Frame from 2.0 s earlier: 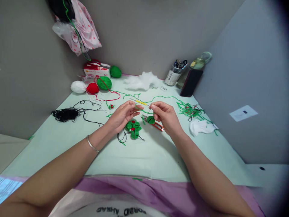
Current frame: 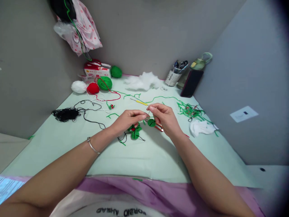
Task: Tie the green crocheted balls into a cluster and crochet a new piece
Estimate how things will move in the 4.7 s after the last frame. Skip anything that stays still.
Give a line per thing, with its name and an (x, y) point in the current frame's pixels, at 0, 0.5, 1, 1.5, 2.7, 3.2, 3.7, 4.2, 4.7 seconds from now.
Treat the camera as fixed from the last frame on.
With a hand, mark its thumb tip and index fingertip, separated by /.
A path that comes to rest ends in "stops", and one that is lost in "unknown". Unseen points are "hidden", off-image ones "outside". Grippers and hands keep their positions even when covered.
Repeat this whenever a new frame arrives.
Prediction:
small green crocheted ball with yarn tail: (151, 123) (150, 122) (151, 121) (152, 124) (151, 114) (148, 111) (144, 108) (141, 110) (146, 104)
thin metal yarn needle: (149, 112) (146, 109) (148, 109) hidden (148, 109) (146, 104) (143, 98) (142, 97) hidden
left hand: (147, 117)/(149, 118) (143, 110)/(143, 113) (142, 109)/(142, 113) (147, 117)/(146, 121) (149, 116)/(146, 122) (143, 112)/(136, 119) (141, 110)/(139, 122) (131, 91)/(133, 102) (143, 115)/(140, 121)
right hand: (149, 107)/(147, 110) (149, 108)/(146, 110) (150, 107)/(149, 111) (145, 112)/(144, 112) (151, 106)/(149, 108) (147, 112)/(141, 115) (146, 99)/(145, 101) (143, 98)/(144, 100) (146, 97)/(145, 99)

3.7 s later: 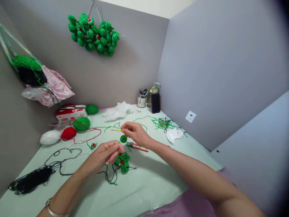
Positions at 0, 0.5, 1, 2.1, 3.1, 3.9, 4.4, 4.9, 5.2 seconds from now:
small green crocheted ball with yarn tail: (123, 139) (122, 141) (124, 135) (122, 141) (112, 157) (113, 158) (113, 158) (115, 161) (116, 160)
thin metal yarn needle: (121, 130) (119, 130) hidden (120, 130) (114, 142) (114, 141) (114, 140) (114, 138) (115, 138)
left hand: (120, 142)/(122, 153) (107, 131)/(111, 139) (124, 145)/(123, 152) (113, 134)/(115, 137) (111, 146)/(117, 136) stops
right hand: (122, 130)/(123, 132) (120, 130)/(122, 132) (123, 129)/(122, 131) (121, 131)/(122, 131) (116, 144)/(114, 145) (116, 143)/(113, 145) stops

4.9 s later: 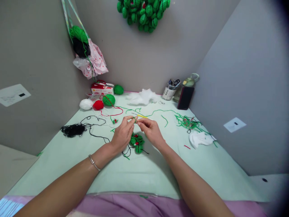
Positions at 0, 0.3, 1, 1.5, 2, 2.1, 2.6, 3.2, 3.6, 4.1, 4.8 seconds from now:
left hand: (133, 125)/(138, 117) (132, 126)/(138, 118) (132, 128)/(140, 120) (131, 129)/(140, 120) (134, 125)/(140, 127) (134, 123)/(139, 129) (134, 124)/(138, 126) (132, 126)/(139, 119) stops

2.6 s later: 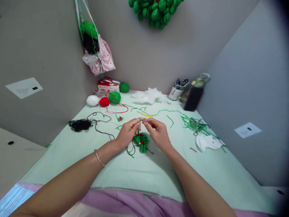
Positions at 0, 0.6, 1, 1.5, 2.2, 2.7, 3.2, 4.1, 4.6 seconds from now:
small green crocheted ball with yarn tail: (137, 138) (137, 137) (137, 137) (137, 137) (138, 137) (138, 138) (138, 138) (138, 137) (135, 132)
left hand: (141, 123)/(145, 125) (138, 124)/(145, 117) (138, 125)/(146, 117) (138, 125)/(146, 117) (139, 124)/(145, 118) (135, 128)/(145, 119) (135, 128)/(144, 119) (134, 127)/(144, 122) (139, 121)/(138, 120)

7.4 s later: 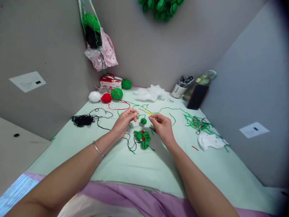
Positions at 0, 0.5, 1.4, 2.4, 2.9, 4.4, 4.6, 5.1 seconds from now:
small green crocheted ball with yarn tail: (144, 121) (142, 130) (153, 129) (146, 125) hidden hidden hidden hidden
cluster of green crocheted balls with red accents: (143, 139) (143, 139) (143, 139) (142, 129) (143, 125) stops
left hand: (138, 113)/(137, 114) (146, 125)/(144, 127) (144, 127)/(145, 125) (145, 122)/(143, 125) (141, 116)/(143, 119) (142, 122)/(143, 123) (142, 123)/(144, 123) (144, 126)/(145, 126)
right hand: (149, 117)/(150, 120) (151, 116)/(152, 118) (167, 108)/(168, 112) (144, 128)/(142, 125) (148, 122)/(148, 125) (153, 118)/(148, 119) (159, 114)/(157, 106) (151, 119)/(152, 120)

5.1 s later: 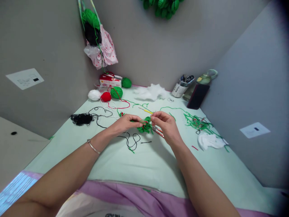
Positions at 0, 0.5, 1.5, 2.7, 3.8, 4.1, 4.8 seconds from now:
cluster of green crocheted balls with red accents: (144, 125) (144, 126) (144, 128) (146, 126) (144, 129) (142, 129) (138, 124)
thin metal yarn needle: (150, 118) (147, 120) hidden hidden (146, 124) (145, 122) (151, 115)
left hand: (144, 125)/(145, 125) (143, 125)/(145, 124) (144, 127)/(143, 126) (144, 124)/(146, 124) (145, 124)/(141, 130) (144, 122)/(138, 128) (141, 119)/(139, 121)
right hand: (151, 118)/(152, 119) (148, 120)/(149, 122) (146, 122)/(146, 124) (149, 118)/(148, 122) (146, 122)/(149, 124) (146, 119)/(147, 121) (154, 116)/(153, 119)

